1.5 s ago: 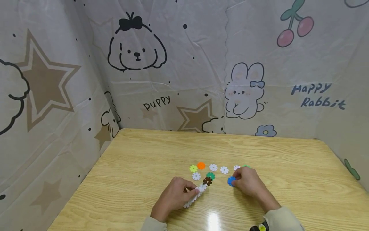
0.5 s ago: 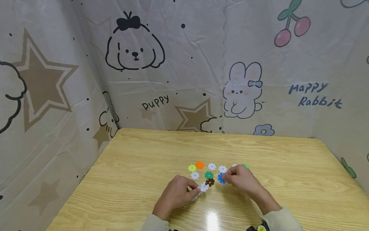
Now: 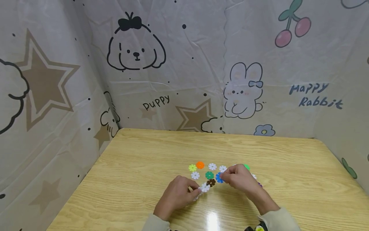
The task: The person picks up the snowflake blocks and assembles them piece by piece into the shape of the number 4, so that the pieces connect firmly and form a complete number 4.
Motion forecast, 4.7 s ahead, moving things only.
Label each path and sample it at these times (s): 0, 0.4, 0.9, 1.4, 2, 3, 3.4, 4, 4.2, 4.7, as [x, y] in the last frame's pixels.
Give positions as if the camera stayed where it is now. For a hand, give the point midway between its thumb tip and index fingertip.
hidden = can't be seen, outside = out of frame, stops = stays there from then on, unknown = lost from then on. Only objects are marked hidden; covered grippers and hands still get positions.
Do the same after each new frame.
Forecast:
right hand: [221, 176] [219, 177] [220, 178] [218, 176] [217, 176] [225, 172] [232, 173] [241, 178] [241, 180] [242, 183]

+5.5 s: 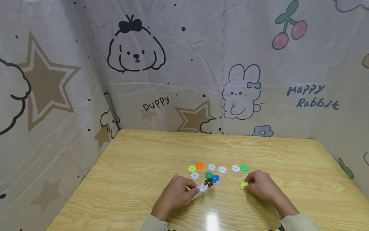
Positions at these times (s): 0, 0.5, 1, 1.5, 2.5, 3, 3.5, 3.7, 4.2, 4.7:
white and brown snowflake block assembly: [203, 188] [204, 190] [205, 191] [207, 191] [206, 189] [208, 187] [210, 183] [212, 183] [215, 182] [215, 180]
blue snowflake block: [215, 179] [217, 182] [219, 184] [220, 184] [220, 183] [220, 179] [221, 172] [222, 172] [223, 169] [219, 166]
yellow-green snowflake block: [244, 186] [240, 183] [233, 180] [229, 180] [226, 179] [226, 174] [226, 166] [227, 165] [226, 162] [221, 158]
left hand: [199, 189] [200, 190] [201, 191] [202, 191] [201, 190] [203, 188] [207, 184] [209, 185] [210, 188] [210, 195]
right hand: [243, 185] [239, 183] [231, 179] [228, 179] [226, 180] [224, 173] [219, 177] [217, 177] [219, 175] [216, 172]

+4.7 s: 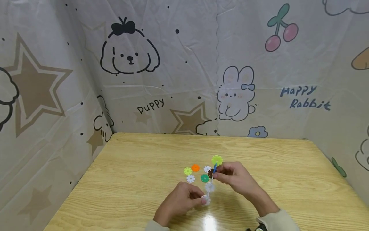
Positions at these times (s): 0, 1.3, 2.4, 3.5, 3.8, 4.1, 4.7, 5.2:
white and brown snowflake block assembly: [211, 182] [188, 175] [180, 173] [182, 174] [182, 173] [185, 173] [190, 174] [191, 174]
blue snowflake block: [215, 168] [182, 159] [174, 158] [176, 158] [177, 157] [181, 157] [186, 157] [187, 157]
yellow-green snowflake block: [217, 160] [181, 152] [172, 151] [175, 151] [175, 150] [180, 150] [185, 150] [186, 151]
left hand: [206, 198] [193, 189] [185, 188] [187, 188] [188, 188] [189, 188] [194, 188] [194, 189]
right hand: [212, 175] [205, 171] [204, 178] [204, 180] [206, 182] [206, 181] [202, 179] [200, 180]

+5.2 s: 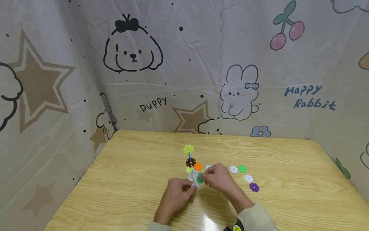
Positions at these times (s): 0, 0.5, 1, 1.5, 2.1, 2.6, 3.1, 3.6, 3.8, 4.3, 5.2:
white and brown snowflake block assembly: [193, 173] [194, 173] [193, 174] [183, 171] [177, 169] [175, 168] [175, 168] [175, 169] [176, 169] [179, 170] [184, 173]
blue snowflake block: [190, 156] [191, 157] [190, 159] [179, 155] [170, 154] [168, 153] [168, 153] [169, 153] [170, 153] [174, 154] [180, 156]
yellow-green snowflake block: [189, 150] [191, 150] [189, 152] [178, 148] [169, 147] [166, 146] [167, 146] [167, 147] [169, 147] [173, 147] [179, 149]
dark green snowflake block: [200, 178] [200, 180] [198, 180] [188, 177] [183, 175] [182, 175] [181, 175] [182, 176] [183, 176] [185, 178] [191, 182]
left hand: [196, 187] [196, 187] [195, 185] [187, 182] [182, 180] [180, 180] [180, 180] [180, 181] [181, 181] [183, 183] [188, 187]
right hand: [202, 179] [202, 180] [201, 181] [196, 176] [194, 175] [196, 177] [193, 178] [195, 179] [196, 180] [198, 178] [196, 174]

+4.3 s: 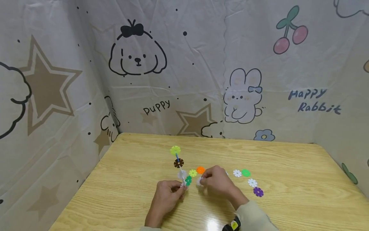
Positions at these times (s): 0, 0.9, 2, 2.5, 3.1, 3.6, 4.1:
white and brown snowflake block assembly: [182, 173] [187, 176] [188, 176] [189, 178] [186, 182] [182, 184] [180, 183]
blue snowflake block: [177, 157] [184, 158] [185, 158] [187, 160] [182, 166] [175, 171] [174, 171]
yellow-green snowflake block: [176, 150] [182, 152] [184, 151] [187, 154] [182, 159] [173, 164] [173, 165]
dark green snowflake block: [189, 181] [194, 185] [194, 188] [194, 189] [193, 192] [191, 194] [187, 192]
white snowflake block: [200, 182] [199, 178] [198, 181] [199, 182] [196, 186] [193, 187] [190, 184]
right hand: [201, 181] [200, 177] [198, 181] [198, 182] [195, 185] [192, 186] [192, 181]

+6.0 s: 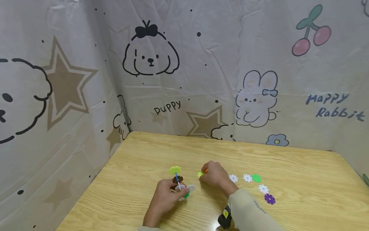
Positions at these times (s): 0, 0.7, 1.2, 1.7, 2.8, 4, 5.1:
white and brown snowflake block assembly: [180, 186] [182, 186] [186, 186] [190, 186] [193, 185] [193, 183] [190, 182]
blue snowflake block: [176, 176] [179, 175] [183, 176] [188, 176] [192, 175] [195, 176] [189, 173]
yellow-green snowflake block: [175, 170] [178, 170] [183, 170] [187, 170] [191, 169] [195, 170] [189, 167]
dark green snowflake block: [187, 195] [189, 196] [191, 196] [196, 195] [199, 193] [198, 191] [197, 190]
white snowflake block: [191, 188] [193, 189] [196, 189] [200, 188] [202, 187] [201, 185] [199, 182]
yellow-green snowflake block: [201, 175] [202, 177] [205, 179] [210, 180] [208, 181] [207, 180] [203, 178]
left hand: [188, 187] [190, 188] [194, 187] [196, 187] [198, 184] [199, 184] [196, 180]
right hand: [200, 174] [203, 176] [206, 180] [213, 180] [211, 181] [208, 181] [204, 178]

